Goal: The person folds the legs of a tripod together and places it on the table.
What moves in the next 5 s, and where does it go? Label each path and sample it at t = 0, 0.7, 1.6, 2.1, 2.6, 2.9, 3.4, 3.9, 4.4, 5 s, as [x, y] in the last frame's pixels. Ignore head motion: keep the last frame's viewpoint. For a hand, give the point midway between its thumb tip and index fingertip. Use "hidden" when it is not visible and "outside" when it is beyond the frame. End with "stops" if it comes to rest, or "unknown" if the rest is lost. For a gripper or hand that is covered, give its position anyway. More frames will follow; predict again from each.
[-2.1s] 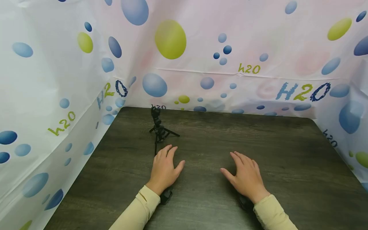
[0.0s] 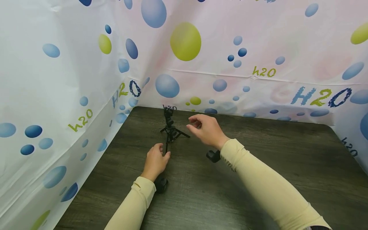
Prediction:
right hand: [188, 124] [177, 114] [165, 109] [169, 110] [169, 111] stops

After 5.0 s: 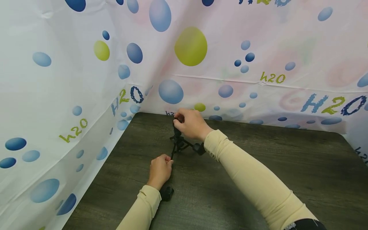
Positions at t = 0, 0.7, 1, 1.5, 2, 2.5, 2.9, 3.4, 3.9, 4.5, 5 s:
left hand: [171, 162] [171, 161] [171, 161] [172, 161] [173, 160] [173, 159] [173, 158] [173, 157] [172, 156] stops

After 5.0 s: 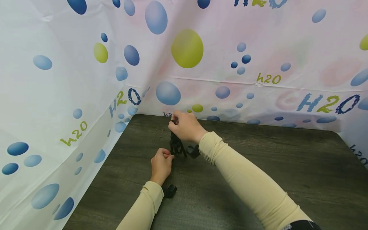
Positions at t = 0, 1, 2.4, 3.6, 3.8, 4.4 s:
right hand: [171, 123] [179, 124] [184, 152] stops

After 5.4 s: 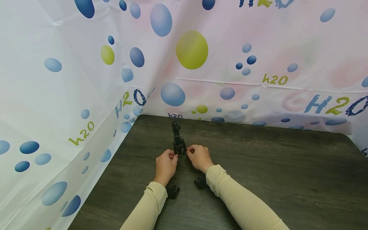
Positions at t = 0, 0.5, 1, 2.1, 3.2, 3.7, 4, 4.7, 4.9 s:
right hand: [186, 152] [185, 154] [185, 156] [182, 160] [179, 163] [185, 157] [186, 151] stops

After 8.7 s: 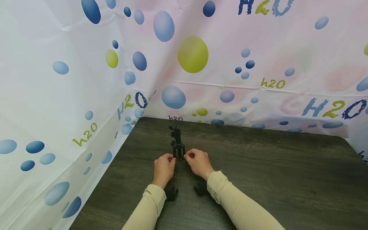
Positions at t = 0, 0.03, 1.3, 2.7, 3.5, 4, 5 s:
left hand: [175, 158] [174, 158] [173, 154] [178, 134] [176, 135] [174, 135] [165, 135]

